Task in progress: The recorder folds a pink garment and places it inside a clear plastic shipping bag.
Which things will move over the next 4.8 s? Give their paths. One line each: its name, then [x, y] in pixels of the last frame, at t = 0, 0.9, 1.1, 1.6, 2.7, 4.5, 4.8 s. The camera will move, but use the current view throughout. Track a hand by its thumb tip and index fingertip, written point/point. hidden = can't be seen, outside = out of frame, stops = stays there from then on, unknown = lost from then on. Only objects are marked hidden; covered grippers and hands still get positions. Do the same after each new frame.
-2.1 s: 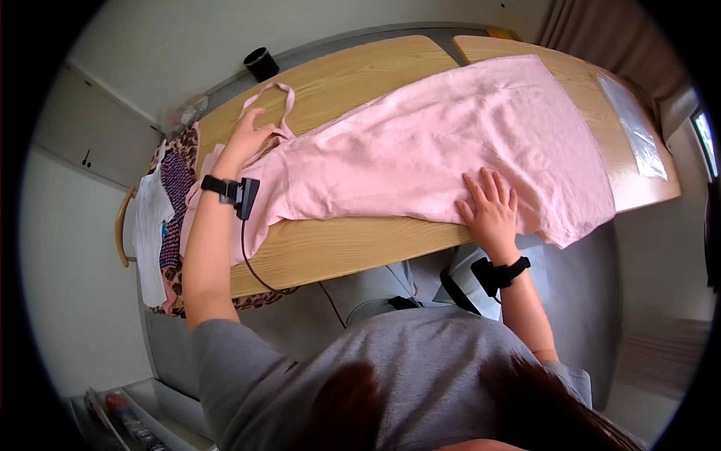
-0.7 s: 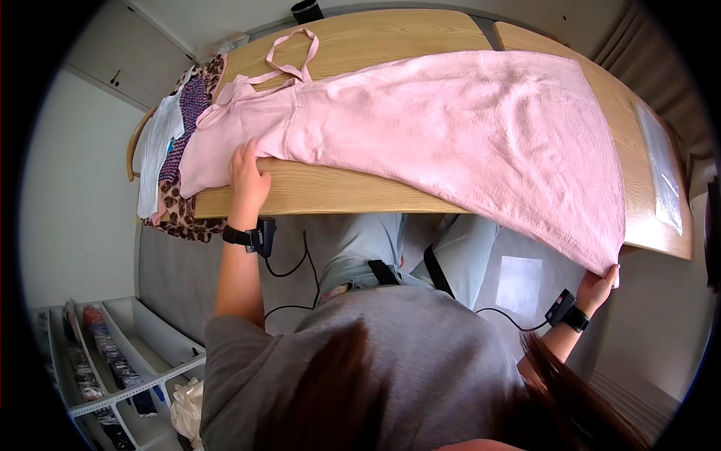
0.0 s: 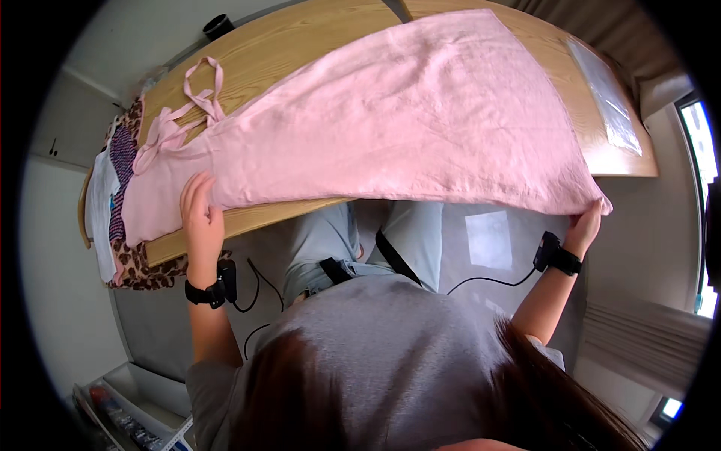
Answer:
pink strappy dress: [377, 124] [379, 118] [377, 120] [378, 131] [346, 151] [363, 133] [366, 113]
left hand: [213, 204]/[212, 177] [336, 168]/[332, 166] [330, 176]/[319, 157] [308, 206]/[299, 185] [254, 218]/[254, 216] [219, 170]/[214, 163] [223, 172]/[213, 168]
right hand: [601, 197]/[589, 192] [556, 87]/[548, 90] [570, 126]/[569, 129] [555, 146]/[564, 153] [555, 162]/[558, 167] [490, 41]/[491, 38] [518, 32]/[518, 29]

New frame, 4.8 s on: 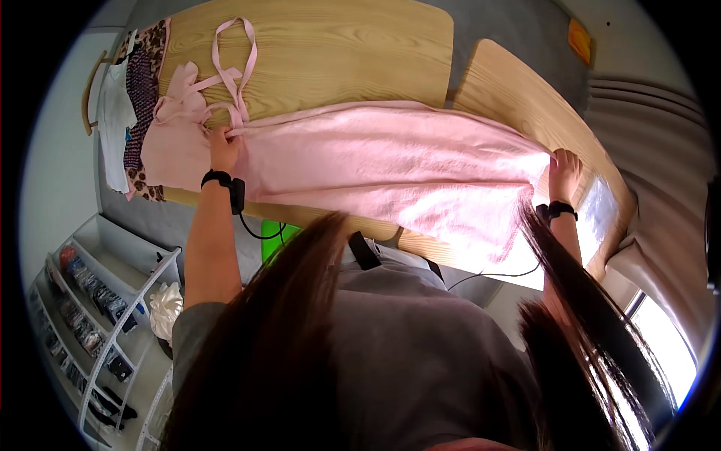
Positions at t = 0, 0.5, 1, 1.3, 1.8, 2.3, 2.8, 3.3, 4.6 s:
pink strappy dress: [366, 158] [369, 174] [366, 173] [355, 174] [362, 172] [364, 166] [363, 166] [310, 170] [267, 158]
left hand: [238, 136]/[230, 127] [236, 132]/[228, 126] [227, 132]/[223, 126] [233, 131]/[227, 127] [231, 130]/[225, 127] [267, 123]/[259, 115] [272, 131]/[263, 113] [237, 122]/[237, 111] [248, 115]/[229, 92]
right hand: [554, 156]/[556, 155] [526, 213]/[526, 207] [512, 236]/[510, 232] [518, 242]/[517, 240] [516, 207]/[524, 221] [543, 217]/[545, 225] [540, 183]/[547, 178] [290, 105]/[295, 94] [307, 36]/outside

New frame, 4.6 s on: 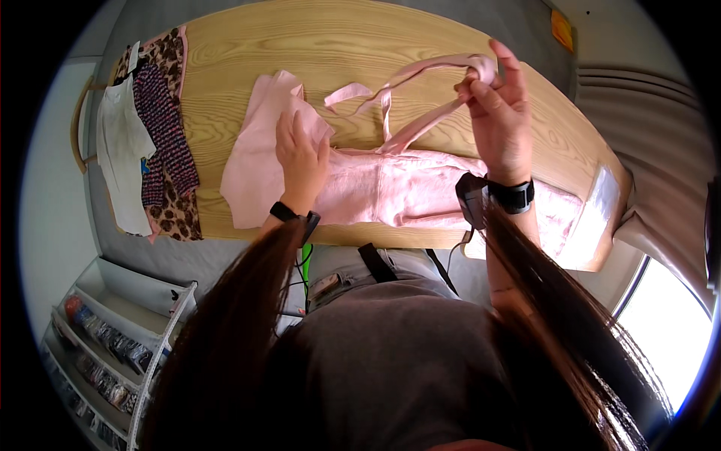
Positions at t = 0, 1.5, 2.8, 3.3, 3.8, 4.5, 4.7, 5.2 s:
pink strappy dress: [394, 189] [440, 189] [306, 183] [293, 185] [290, 191] [361, 181] [366, 181] [377, 180]
left hand: [326, 139]/[305, 113] [266, 189]/[240, 170] [243, 147]/[241, 152] [237, 193]/[228, 200] [247, 197]/[240, 182] [246, 188]/[244, 193] [250, 190]/[249, 194] [254, 203]/[249, 200]
right hand: [478, 86]/[489, 45] [538, 198]/[543, 199] [253, 90]/[261, 81] [272, 112]/[291, 87] [260, 124]/[264, 112] [304, 175]/[308, 158] [318, 170]/[334, 159] [319, 170]/[329, 160]

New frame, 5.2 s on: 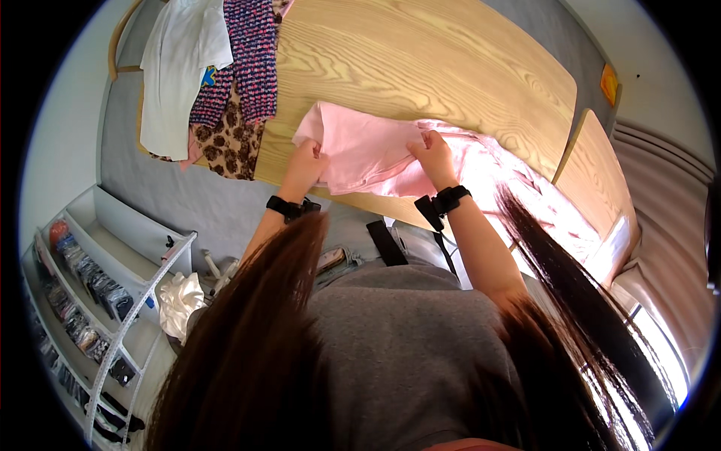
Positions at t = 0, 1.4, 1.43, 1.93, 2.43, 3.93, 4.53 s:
pink strappy dress: [464, 171] [512, 195] [509, 194] [505, 196] [508, 201] [545, 224] [542, 225]
left hand: [326, 156]/[319, 151] [461, 181]/[458, 155] [462, 186]/[461, 159] [410, 122]/[424, 122] [419, 129]/[413, 119] [510, 220]/[521, 209] [485, 202]/[504, 190]
right hand: [409, 144]/[418, 137] [468, 163]/[459, 156] [472, 162]/[461, 156] [472, 172]/[467, 168] [480, 165]/[480, 163] [493, 217]/[486, 201] [528, 207]/[525, 208]

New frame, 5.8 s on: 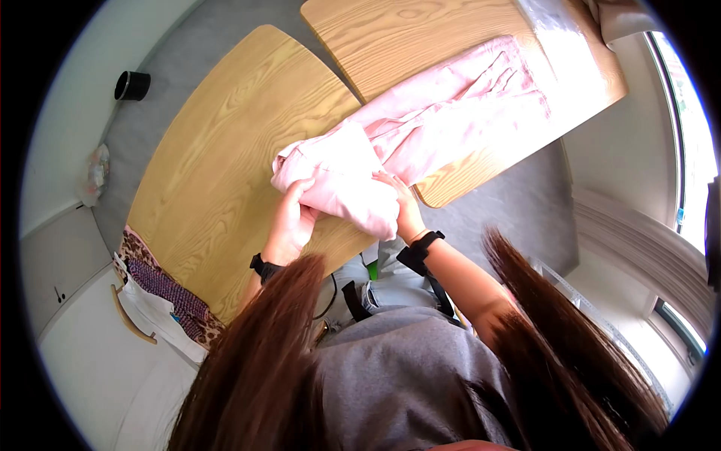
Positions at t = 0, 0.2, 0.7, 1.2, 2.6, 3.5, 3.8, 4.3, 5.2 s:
pink strappy dress: [406, 135] [438, 117] [455, 111] [454, 105] [500, 88] [489, 92] [486, 85] [481, 100] [415, 118]
left hand: [311, 175]/[316, 166] [371, 141]/[370, 131] [410, 148]/[419, 122] [395, 137]/[394, 108] [499, 109]/[496, 96] [478, 128]/[482, 104] [481, 120]/[484, 97] [448, 103]/[451, 77] [342, 176]/[321, 162]
right hand: [379, 203]/[375, 180] [407, 177]/[400, 167] [403, 194]/[396, 195] [441, 138]/[445, 140] [480, 137]/[469, 132] [477, 133]/[469, 126] [480, 126]/[475, 119] [478, 124]/[466, 118] [421, 172]/[417, 148]

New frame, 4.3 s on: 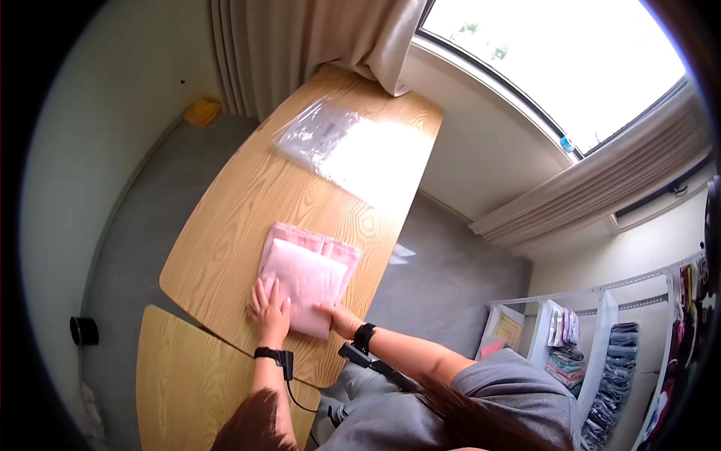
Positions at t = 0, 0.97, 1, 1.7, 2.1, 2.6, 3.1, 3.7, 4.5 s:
pink strappy dress: [308, 280] [271, 334] [269, 335] [255, 389] [258, 387] [247, 427] [250, 431] [250, 432] [255, 421]
left hand: [287, 303]/[275, 281] [256, 397]/[241, 390] [256, 397]/[241, 390] [240, 446]/[233, 435] [248, 443]/[232, 439] outside outside outside outside
right hand: [314, 305]/[309, 301] [301, 368]/[285, 355] [296, 364]/[284, 347] [266, 449]/[245, 424] [263, 410]/[257, 394] outside [247, 447]/[240, 433] outside/[244, 450] [231, 441]/[235, 428]

